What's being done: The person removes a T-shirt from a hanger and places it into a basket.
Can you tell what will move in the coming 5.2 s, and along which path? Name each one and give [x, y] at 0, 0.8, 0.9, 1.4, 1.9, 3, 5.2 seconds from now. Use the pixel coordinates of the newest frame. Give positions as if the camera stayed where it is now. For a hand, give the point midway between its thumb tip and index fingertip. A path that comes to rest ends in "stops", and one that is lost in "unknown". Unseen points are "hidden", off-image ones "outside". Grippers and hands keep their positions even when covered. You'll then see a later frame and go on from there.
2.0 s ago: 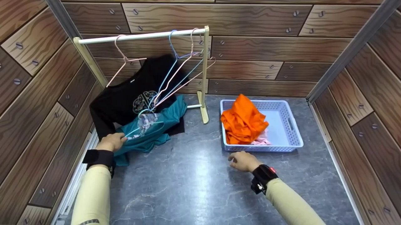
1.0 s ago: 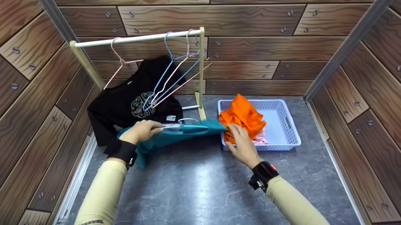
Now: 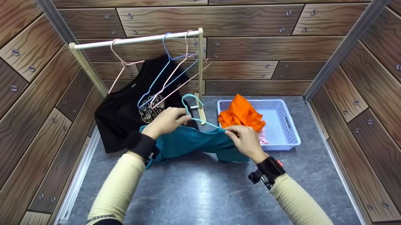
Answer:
teal T-shirt: [193, 142] [192, 144] [191, 145] [180, 161] [180, 167] [192, 166] hidden
teal hanger: [195, 121] [192, 115] [195, 113] [205, 108] [200, 107] [189, 61] [182, 71]
left hand: [195, 123] [188, 117] [192, 116] [207, 108] [199, 108] [188, 59] [192, 128]
right hand: [230, 133] [235, 135] [227, 137] [189, 161] [198, 167] [228, 166] unknown

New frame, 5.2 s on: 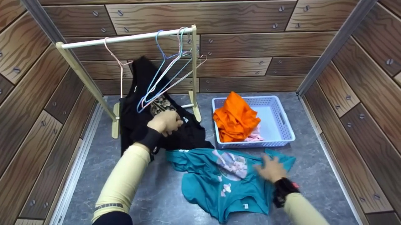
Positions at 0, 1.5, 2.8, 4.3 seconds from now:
teal T-shirt: hidden [252, 143] [260, 112] [265, 118]
left hand: [188, 127] [185, 134] [182, 142] [130, 120]

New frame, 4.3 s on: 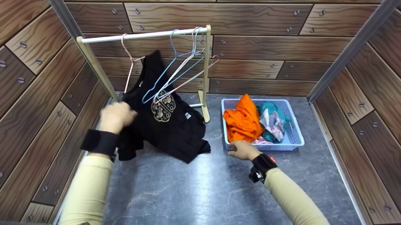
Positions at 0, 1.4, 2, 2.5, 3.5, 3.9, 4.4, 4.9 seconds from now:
black T-shirt with emblem: [160, 116] [152, 105] [136, 132] [136, 143] [203, 151] [206, 153] stops
pink hanger: [133, 63] [120, 52] [110, 94] [126, 117] [209, 115] [213, 121] [209, 121] [193, 121]
left hand: [141, 115] [115, 93] [94, 122] [105, 131] [181, 124] [192, 127] [211, 124] [191, 123]
right hand: [233, 153] [232, 165] [230, 167] [226, 163] [254, 138] [253, 138] [248, 135] [263, 141]

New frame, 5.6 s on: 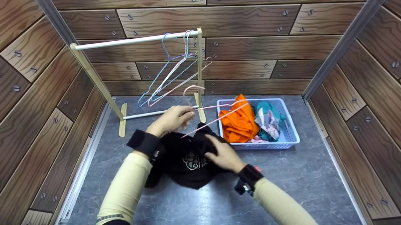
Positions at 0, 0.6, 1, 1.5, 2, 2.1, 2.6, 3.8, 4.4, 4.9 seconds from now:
pink hanger: [204, 114] [213, 109] [214, 107] [186, 115] [150, 129] [141, 129] [110, 112] [157, 67] stops
left hand: [200, 119] [214, 115] [216, 111] [190, 119] [153, 131] [144, 131] [122, 105] [159, 69] [139, 85] [137, 129]
right hand: [212, 146] [189, 158] [190, 165] [212, 162] [215, 163] [215, 163] [218, 164] [221, 171] [215, 165] [203, 172]

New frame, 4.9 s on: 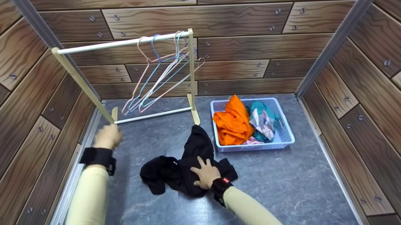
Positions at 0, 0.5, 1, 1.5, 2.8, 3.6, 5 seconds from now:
black T-shirt with emblem: [189, 167] [205, 178] [205, 179] [204, 180] [286, 109] [271, 121] [278, 117]
left hand: [129, 135] [156, 145] [162, 145] [163, 146] [163, 147] [164, 151] [167, 154]
right hand: [199, 176] [212, 168] [214, 174] [218, 165] [300, 93] [282, 129] [264, 138]

